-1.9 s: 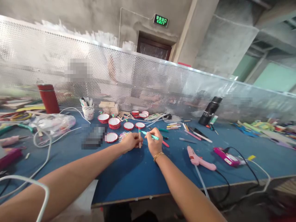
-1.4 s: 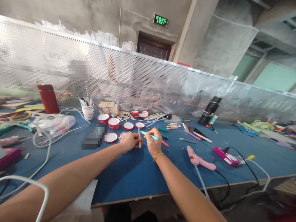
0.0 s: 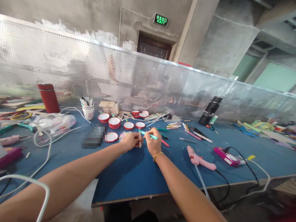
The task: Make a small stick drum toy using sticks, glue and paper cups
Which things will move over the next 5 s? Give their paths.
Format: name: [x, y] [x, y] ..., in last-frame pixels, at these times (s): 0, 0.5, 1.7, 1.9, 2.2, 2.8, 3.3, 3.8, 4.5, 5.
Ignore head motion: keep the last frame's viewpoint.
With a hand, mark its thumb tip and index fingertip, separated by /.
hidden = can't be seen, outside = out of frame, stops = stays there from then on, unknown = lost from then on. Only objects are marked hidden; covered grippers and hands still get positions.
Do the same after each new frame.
right hand: [147, 132]/[148, 136] [147, 130]/[147, 130] [146, 131]/[147, 135] stops

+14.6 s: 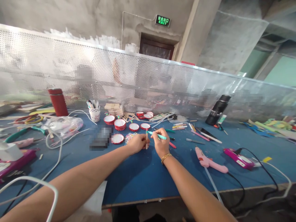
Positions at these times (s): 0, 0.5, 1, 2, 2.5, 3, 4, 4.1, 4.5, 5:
right hand: [154, 132]/[155, 136] [155, 129]/[154, 131] [157, 128]/[153, 129] [153, 133]/[154, 136] stops

